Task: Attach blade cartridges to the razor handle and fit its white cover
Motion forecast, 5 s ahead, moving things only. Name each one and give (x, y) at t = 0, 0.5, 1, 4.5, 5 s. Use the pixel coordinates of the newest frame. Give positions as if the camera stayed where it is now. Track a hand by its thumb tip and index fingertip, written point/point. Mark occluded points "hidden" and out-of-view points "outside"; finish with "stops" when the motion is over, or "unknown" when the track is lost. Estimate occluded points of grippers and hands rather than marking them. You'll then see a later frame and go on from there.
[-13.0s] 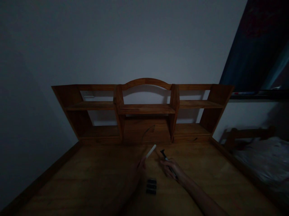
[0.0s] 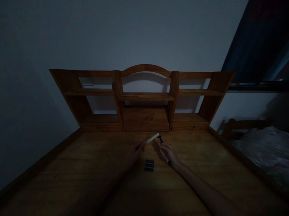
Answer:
white toothbrush with dark bristles: (146, 143) (145, 142) (144, 142) (137, 139) (133, 144)
black and silver razor handle: (164, 149) (164, 149) (164, 149) (168, 143) (167, 145)
left hand: (144, 143)/(144, 151) (144, 142)/(143, 149) (144, 142)/(143, 150) (139, 138)/(139, 140) unknown
right hand: (160, 143)/(161, 151) (160, 143)/(162, 152) (160, 143)/(162, 152) (164, 139)/(165, 146) (162, 142)/(163, 148)

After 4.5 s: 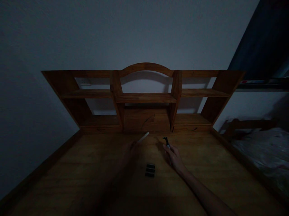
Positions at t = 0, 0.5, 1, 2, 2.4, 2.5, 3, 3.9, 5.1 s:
white toothbrush with dark bristles: (137, 143) (133, 148) (129, 154) stops
dark razor blade cartridge: (150, 170) (150, 170) (150, 170) (150, 170) (150, 170) (150, 170) (150, 170) (151, 171) (152, 146)

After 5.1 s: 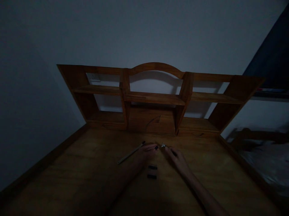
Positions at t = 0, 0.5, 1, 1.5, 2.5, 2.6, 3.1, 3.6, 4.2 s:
black and silver razor handle: (171, 151) (165, 156) stops
right hand: (167, 150)/(166, 154) (162, 154)/(158, 153) (161, 155)/(163, 162) (162, 154)/(161, 159) (163, 156)/(160, 158) stops

